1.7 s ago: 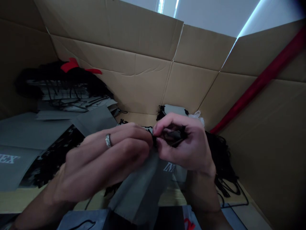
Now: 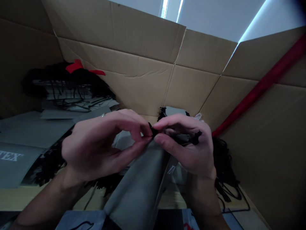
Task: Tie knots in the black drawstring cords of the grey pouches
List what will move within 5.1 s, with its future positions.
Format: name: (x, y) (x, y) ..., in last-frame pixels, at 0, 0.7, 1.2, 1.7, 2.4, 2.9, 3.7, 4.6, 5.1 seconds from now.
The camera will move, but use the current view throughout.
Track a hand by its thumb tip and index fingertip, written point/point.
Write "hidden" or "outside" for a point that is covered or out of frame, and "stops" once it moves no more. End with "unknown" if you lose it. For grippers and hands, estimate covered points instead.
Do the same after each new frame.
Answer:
grey pouch with black drawstring: (141, 182) (142, 183) (141, 182) (140, 190) (133, 179) (147, 159) (147, 167) (140, 179) (150, 168)
left hand: (149, 139)/(141, 144) (151, 150)/(142, 157) (148, 153)/(137, 154) (144, 155)/(129, 161) (166, 169)/(150, 149) (155, 139)/(158, 135) (149, 142)/(158, 146) (153, 144)/(145, 148) (147, 147)/(156, 148)
right hand: (147, 143)/(152, 131) (145, 162)/(154, 147) (152, 154)/(154, 150) (152, 155)/(152, 153) (156, 140)/(161, 137) (161, 140)/(166, 135) (160, 141)/(159, 137) (158, 142)/(157, 140) (158, 138)/(156, 136)

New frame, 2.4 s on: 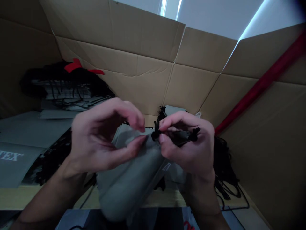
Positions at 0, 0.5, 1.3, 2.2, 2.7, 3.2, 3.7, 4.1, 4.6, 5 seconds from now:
grey pouch with black drawstring: (131, 178) (146, 158) (146, 165) (139, 178) (149, 166) (138, 176) (131, 176) (149, 160) (151, 162) (150, 164)
left hand: (164, 167)/(149, 147) (154, 138)/(157, 134) (148, 141)/(157, 144) (153, 143)/(144, 146) (146, 145)/(155, 146) (152, 148)/(138, 152) (155, 145)/(143, 135) (153, 138)/(156, 132) (157, 141)/(164, 132) (153, 139)/(162, 134)
right hand: (156, 138)/(159, 135) (160, 139)/(165, 134) (159, 139)/(158, 135) (157, 141)/(156, 139) (157, 137)/(155, 135) (157, 145)/(156, 144) (157, 138)/(159, 137) (162, 134)/(167, 126) (162, 133)/(167, 130) (164, 133)/(170, 130)

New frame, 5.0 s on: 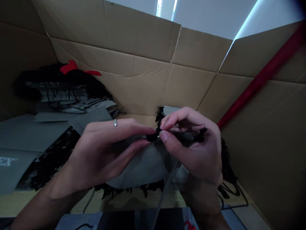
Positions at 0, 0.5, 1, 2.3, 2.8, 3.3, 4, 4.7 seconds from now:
grey pouch with black drawstring: (146, 166) (141, 175) (144, 176) (144, 167) (145, 167) (144, 167) (138, 170) (147, 161)
left hand: (149, 141)/(158, 135) (145, 145)/(148, 133) (141, 154)/(142, 151) (145, 147)/(155, 150) unknown
right hand: (160, 134)/(165, 131) (148, 153)/(150, 146) (145, 162)/(152, 155) (153, 138)/(154, 139) (155, 139)/(155, 139) (155, 141)/(154, 140) (153, 142)/(153, 141) (151, 138)/(156, 134)

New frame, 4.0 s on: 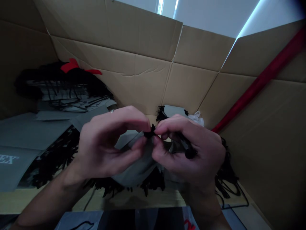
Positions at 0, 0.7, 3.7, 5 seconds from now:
grey pouch with black drawstring: (140, 169) (149, 160) (136, 186) (134, 175)
left hand: (155, 144)/(156, 137) (149, 139)/(150, 141) unknown
right hand: (155, 141)/(154, 140) (153, 137)/(158, 133) (155, 147)/(156, 146) (156, 135)/(162, 134)

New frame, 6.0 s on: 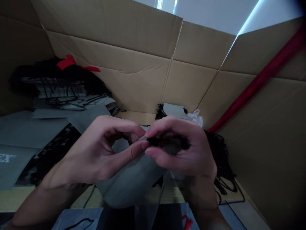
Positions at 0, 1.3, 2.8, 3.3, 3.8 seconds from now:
grey pouch with black drawstring: (134, 178) (137, 171) (130, 176) (133, 198) (132, 183)
left hand: (151, 147)/(147, 153) (153, 146)/(147, 158) (156, 138)/(144, 151) unknown
right hand: (144, 154)/(147, 144) (146, 153)/(156, 141) (139, 151)/(146, 138) (130, 164)/(141, 157) (145, 157)/(154, 124)

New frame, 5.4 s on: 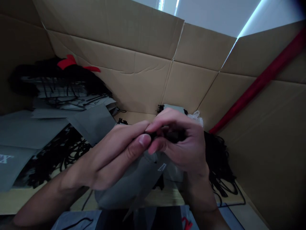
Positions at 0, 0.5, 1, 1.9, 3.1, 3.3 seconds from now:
grey pouch with black drawstring: (133, 182) (135, 183) (133, 183) (124, 191) (126, 189) (128, 196)
right hand: (137, 153)/(148, 133) (138, 151)/(157, 143) (137, 150)/(153, 142) (140, 159)/(151, 150) (146, 162)/(148, 144) (161, 157)/(148, 150)

